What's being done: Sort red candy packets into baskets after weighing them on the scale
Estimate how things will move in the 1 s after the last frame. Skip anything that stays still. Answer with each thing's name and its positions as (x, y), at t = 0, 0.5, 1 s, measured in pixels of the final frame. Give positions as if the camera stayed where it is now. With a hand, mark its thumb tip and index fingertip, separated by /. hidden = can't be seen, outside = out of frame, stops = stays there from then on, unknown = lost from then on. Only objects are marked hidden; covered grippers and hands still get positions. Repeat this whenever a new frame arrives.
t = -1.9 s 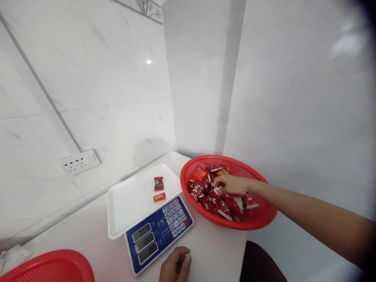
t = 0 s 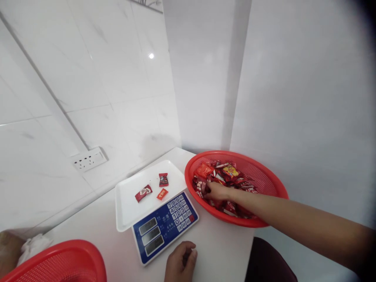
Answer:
red and yellow candy packet: (231, 171) (214, 163) (206, 164)
right hand: (204, 195)/(205, 193) (212, 166)/(215, 166) (206, 165)/(208, 167)

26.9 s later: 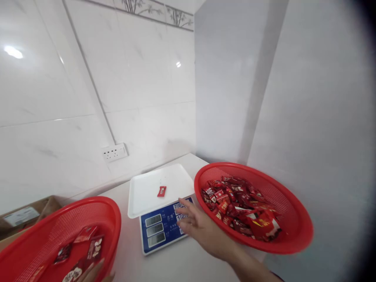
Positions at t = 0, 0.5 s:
right hand: (180, 220)/(180, 199) (244, 211)/(229, 204)

